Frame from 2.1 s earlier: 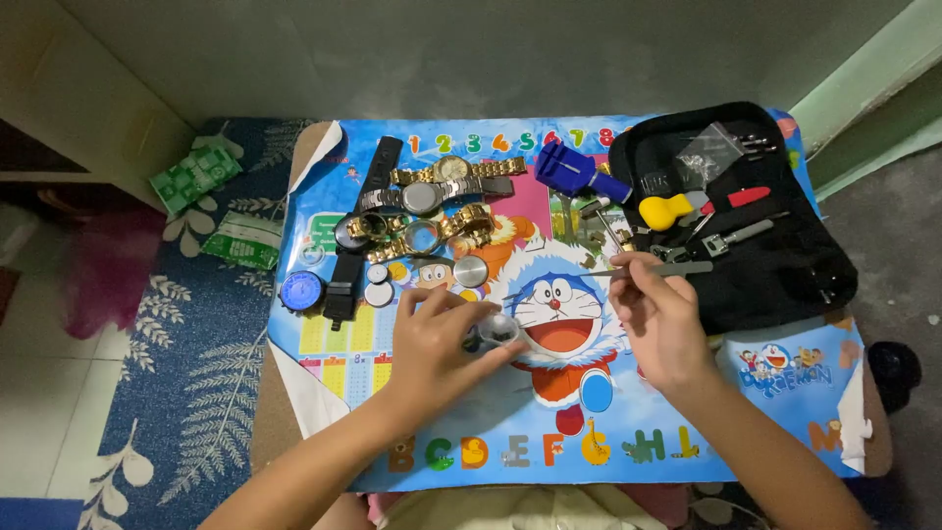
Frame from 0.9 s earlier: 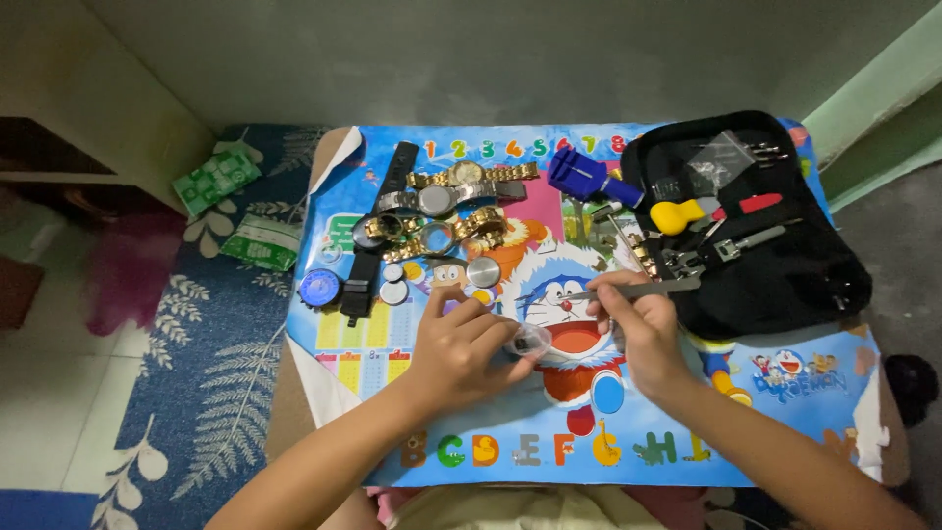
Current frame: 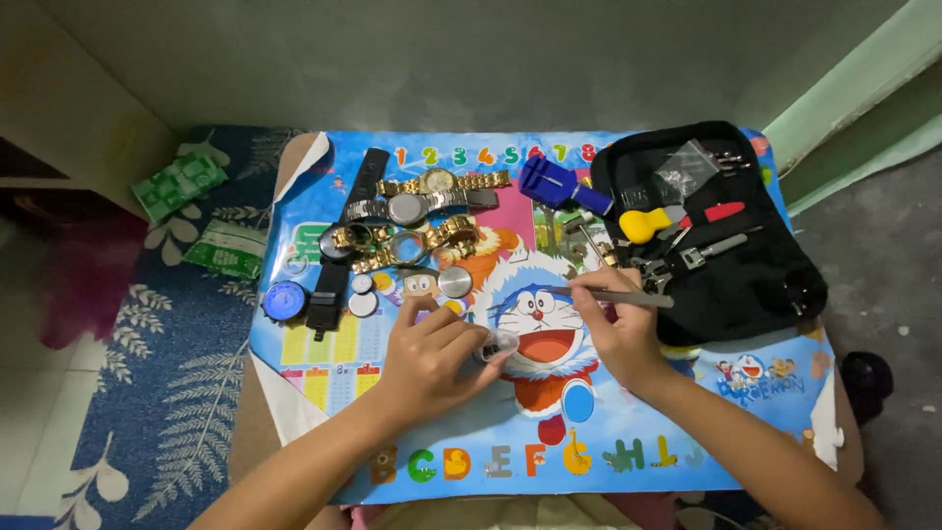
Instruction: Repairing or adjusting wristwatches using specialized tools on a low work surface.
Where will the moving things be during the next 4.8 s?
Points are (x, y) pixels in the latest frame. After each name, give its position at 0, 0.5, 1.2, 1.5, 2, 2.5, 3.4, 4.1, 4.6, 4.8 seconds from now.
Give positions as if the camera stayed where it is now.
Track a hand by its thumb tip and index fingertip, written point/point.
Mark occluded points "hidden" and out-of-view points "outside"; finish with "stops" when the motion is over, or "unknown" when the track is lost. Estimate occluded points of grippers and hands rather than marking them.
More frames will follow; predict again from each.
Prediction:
metal tweezers: (612, 296) (589, 321) (586, 322) (582, 324) (576, 332) (593, 368) (606, 366) (585, 332) (607, 400) (599, 396)
right hand: (575, 290)/(569, 294) (556, 308)/(550, 304) (556, 314)/(551, 301) (552, 316)/(547, 303) (550, 317)/(540, 305) (560, 334)/(552, 321) (567, 348)/(558, 326) (557, 324)/(547, 323) (569, 386)/(578, 380) (563, 386)/(570, 377)

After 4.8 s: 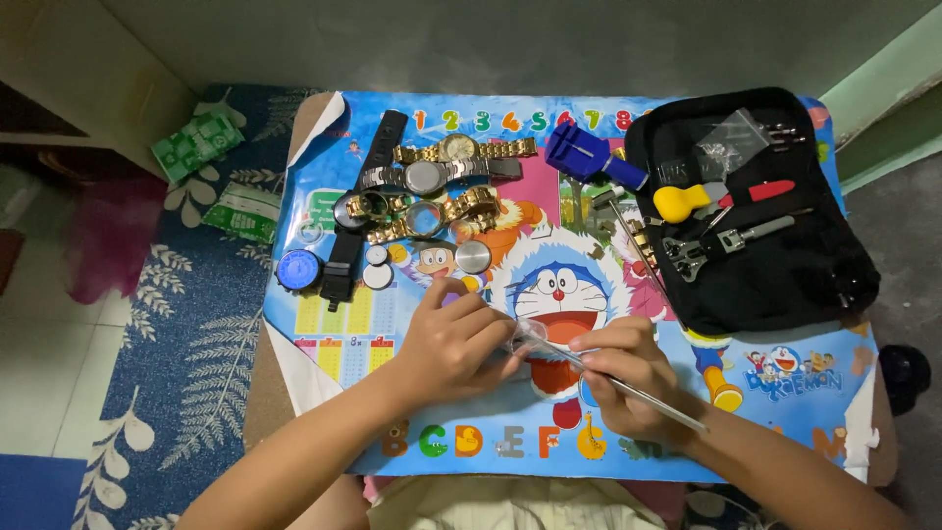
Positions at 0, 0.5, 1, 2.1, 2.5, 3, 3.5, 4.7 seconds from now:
metal tweezers: (621, 384) (617, 374) (594, 355) (571, 393) (576, 374) (565, 449) (564, 452) (618, 315)
small clear plastic parts bag: (528, 336) (525, 328) (526, 329) (529, 341) (521, 338) (540, 360) (544, 369) (532, 366)
left hand: (525, 340)/(513, 331) (523, 339)/(509, 322) (523, 341)/(511, 326) (539, 348)/(519, 325) (523, 342)/(511, 335) (533, 359)/(526, 345) (532, 363)/(536, 350) (531, 354)/(506, 364)
right hand: (582, 371)/(591, 363) (588, 366)/(584, 359) (568, 344)/(562, 337) (558, 370)/(532, 363) (580, 364)/(558, 354) (542, 423)/(530, 424) (546, 404)/(527, 400) (581, 297)/(580, 279)

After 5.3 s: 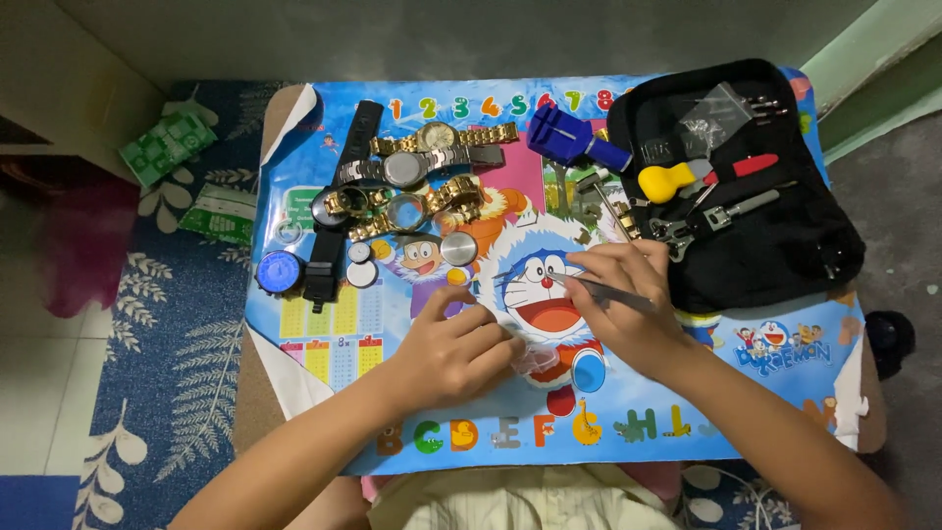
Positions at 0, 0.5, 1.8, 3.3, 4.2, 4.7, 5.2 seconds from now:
metal tweezers: (602, 290) (599, 288) (623, 385) (582, 368) (633, 254) (602, 260) (576, 296)
small clear plastic parts bag: (536, 359) (539, 362) (525, 335) (524, 353) (504, 309) (482, 294) (475, 271)
left hand: (524, 345)/(514, 347) (527, 348)/(519, 347) (507, 337)/(506, 325) (534, 345)/(523, 344) (492, 301)/(501, 301) (480, 285)/(468, 286) (477, 274)/(465, 274)
right hand: (565, 278)/(566, 257) (561, 277)/(563, 253) (583, 357)/(591, 360) (545, 356)/(529, 348) (597, 248)/(588, 239) (567, 261)/(559, 264) (543, 287)/(552, 290)

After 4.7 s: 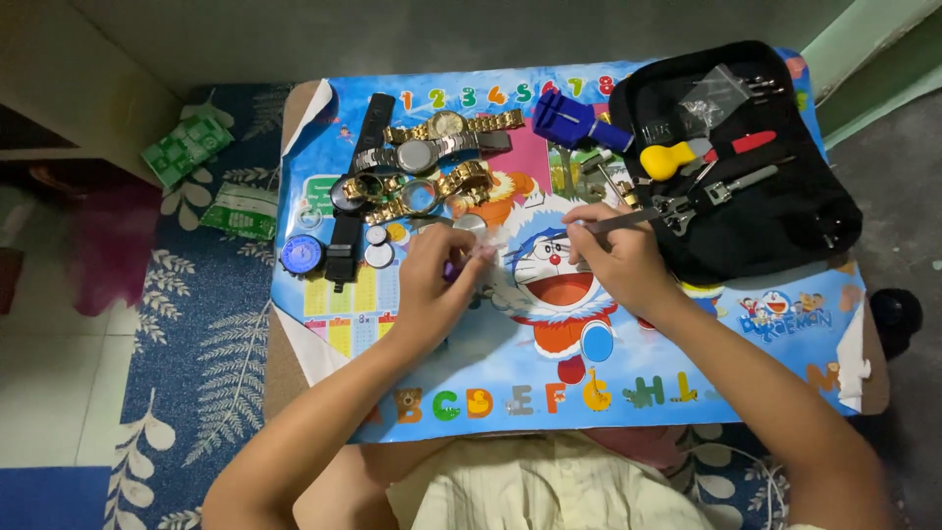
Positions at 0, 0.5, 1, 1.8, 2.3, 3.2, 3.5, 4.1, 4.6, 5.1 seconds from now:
metal tweezers: (603, 225) (579, 257) (584, 232) (579, 224) (579, 226) (578, 239) (579, 236) (583, 251) (566, 301) (607, 274)
small clear plastic parts bag: (490, 256) (483, 236) (490, 239) (495, 241) (491, 238) (497, 252) (495, 254) (499, 262) (514, 277) (504, 259)
left hand: (489, 248)/(478, 249) (486, 239)/(474, 239) (495, 247)/(484, 244) (498, 250)/(486, 245) (491, 245)/(482, 240) (497, 253)/(486, 251) (496, 259)/(487, 254) (499, 269)/(487, 264) (506, 284)/(499, 267) (499, 271)/(491, 248)
right hand: (571, 227)/(563, 231) (548, 250)/(557, 253) (546, 233)/(578, 262) (547, 228)/(579, 273) (552, 231)/(580, 276) (554, 242)/(574, 278) (554, 246)/(574, 278) (554, 255)/(578, 282) (541, 276)/(567, 303) (570, 261)/(597, 299)

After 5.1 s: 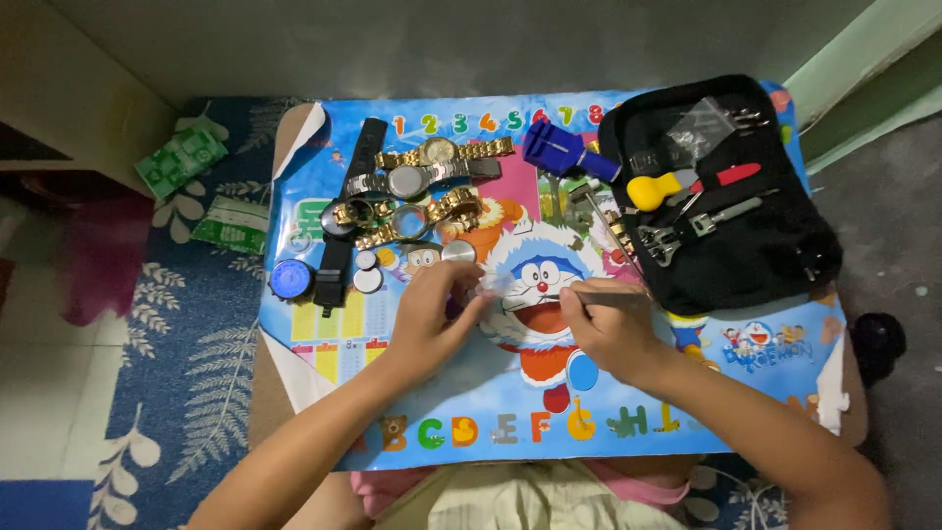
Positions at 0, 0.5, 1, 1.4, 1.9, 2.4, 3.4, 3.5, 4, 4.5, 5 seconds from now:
metal tweezers: (596, 299) (594, 278) (575, 271) (562, 294) (599, 323) (581, 324) (571, 284) (565, 287) (557, 291) (560, 309) (568, 286)
small clear plastic parts bag: (493, 284) (504, 300) (505, 309) (511, 309) (520, 320) (518, 318) (465, 281) (466, 279) (478, 281) (500, 288) (511, 276)
left hand: (489, 297)/(480, 274) (497, 312)/(495, 288) (495, 321)/(495, 301) (496, 321)/(499, 299) (500, 322)/(506, 304) (506, 326)/(517, 306) (478, 288)/(460, 262) (481, 286)/(462, 259) (484, 291)/(470, 251) (500, 292)/(518, 265) (505, 281)/(522, 255)
right hand: (559, 286)/(587, 323) (560, 276)/(585, 313) (551, 271)/(586, 308) (550, 280)/(568, 307) (554, 299)/(557, 335) (535, 301)/(563, 345) (539, 274)/(548, 314) (529, 283)/(546, 313) (534, 283)/(546, 311) (540, 285)/(558, 321) (544, 279)/(553, 316)

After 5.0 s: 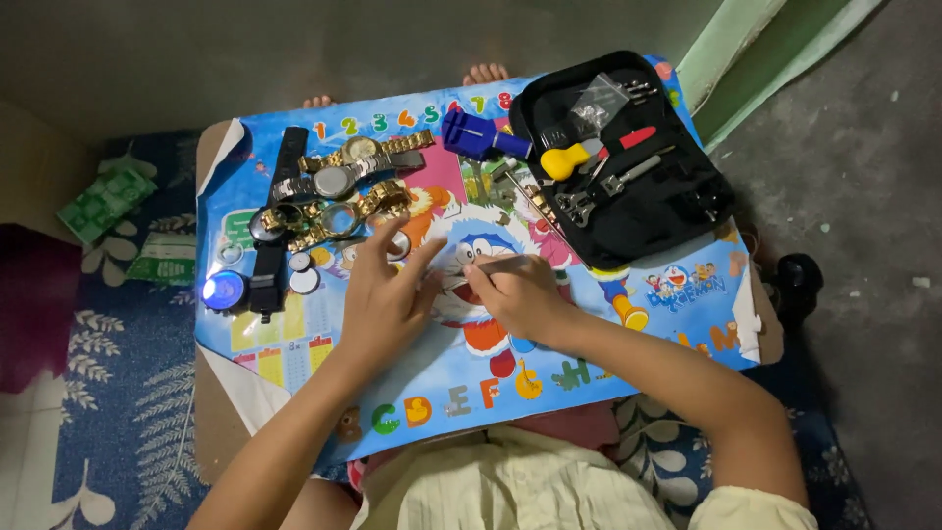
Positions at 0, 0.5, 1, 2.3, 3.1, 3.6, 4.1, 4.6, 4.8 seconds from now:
metal tweezers: (493, 265) (489, 282) (493, 294) (504, 295) (515, 270) (497, 285) (496, 291) (507, 299) (495, 302)
small clear plastic parts bag: (439, 261) (423, 259) (413, 265) (435, 279) (418, 278) (413, 262) (416, 265) (426, 272) (429, 277)
left hand: (434, 267)/(445, 239) (405, 265)/(424, 259) (395, 265)/(412, 257) (421, 282)/(422, 270) (402, 270)/(405, 269) (394, 261)/(395, 257) (404, 267)/(401, 258) (413, 281)/(406, 257) (418, 288)/(415, 264)
right hand: (470, 260)/(484, 295) (469, 271)/(479, 288) (462, 275)/(476, 295) (484, 283)/(461, 284) (478, 263)/(480, 293) (463, 264)/(474, 279) (460, 263)/(486, 293) (469, 280)/(482, 301) (457, 284)/(471, 295)

